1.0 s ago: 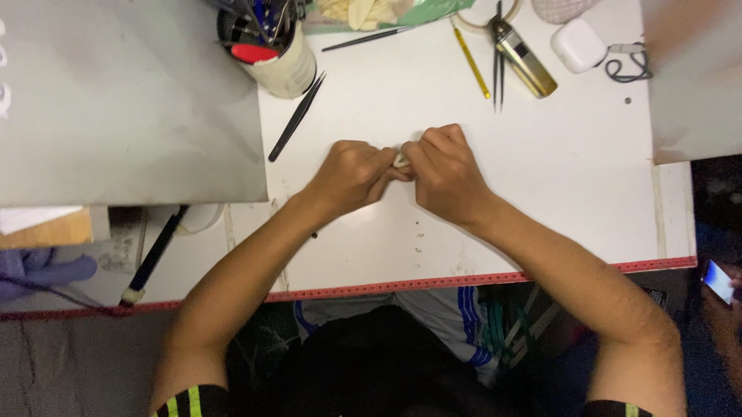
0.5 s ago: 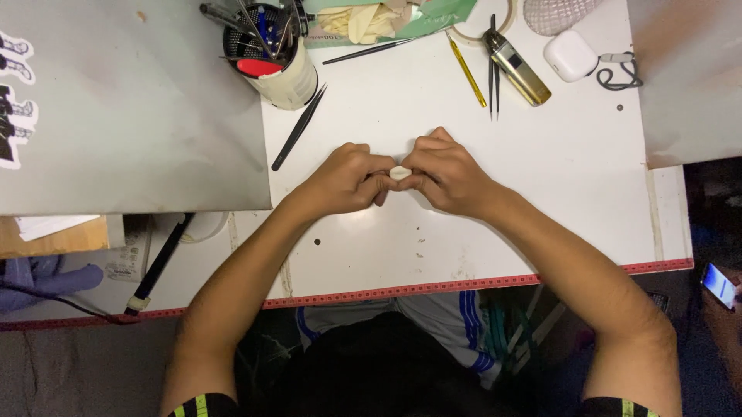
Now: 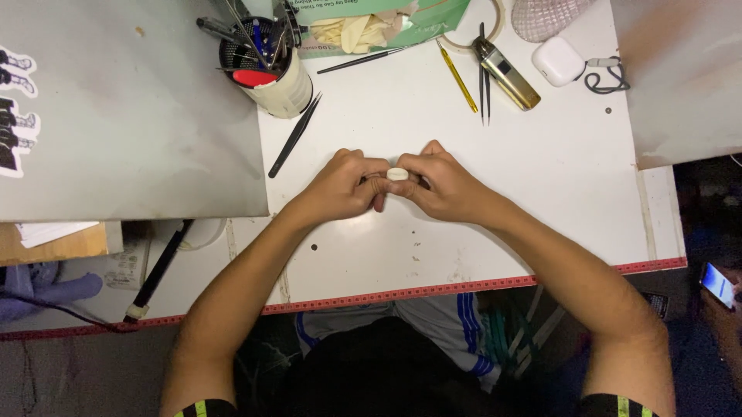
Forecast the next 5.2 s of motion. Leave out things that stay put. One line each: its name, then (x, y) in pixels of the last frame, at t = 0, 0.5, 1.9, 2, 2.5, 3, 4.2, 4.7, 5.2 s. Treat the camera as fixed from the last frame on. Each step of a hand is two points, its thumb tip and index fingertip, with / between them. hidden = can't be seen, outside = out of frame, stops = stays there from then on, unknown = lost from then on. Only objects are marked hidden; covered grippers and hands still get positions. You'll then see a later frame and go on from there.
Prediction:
rolled white paper strip: (397, 174) (401, 175) (404, 180) (403, 182) (405, 184) (405, 186) (404, 148) (401, 141) (372, 117)
left hand: (399, 186)/(382, 203) (396, 179)/(384, 198) (396, 172)/(398, 180) (395, 171)/(398, 179) (395, 176)/(397, 186) (408, 182)/(397, 183) (396, 167)/(397, 127) (395, 155)/(386, 121) (365, 130)/(360, 97)
right hand: (385, 185)/(402, 188) (389, 187)/(409, 192) (391, 189)/(418, 178) (391, 190)/(417, 178) (388, 195)/(416, 184) (395, 194)/(422, 186) (400, 171)/(422, 153) (413, 153)/(415, 148) (453, 103)/(445, 109)

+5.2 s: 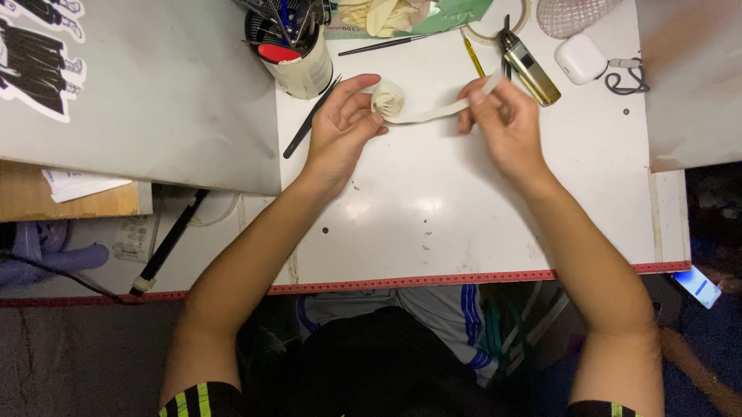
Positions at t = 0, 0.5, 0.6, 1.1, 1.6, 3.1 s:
rolled white paper strip: (390, 102) (370, 137) (371, 152) (361, 163) (388, 160) (387, 206)
left hand: (382, 115)/(378, 81) (359, 109)/(390, 106) (378, 116)/(402, 121) (383, 120)/(407, 123) (394, 137)/(410, 117) (419, 145)/(418, 127)
right hand: (473, 92)/(463, 98) (601, 35)/(577, 52) (610, 34)/(582, 51) (676, 19)/(644, 34) (695, 12)/(671, 18) (418, 135)/(406, 120)

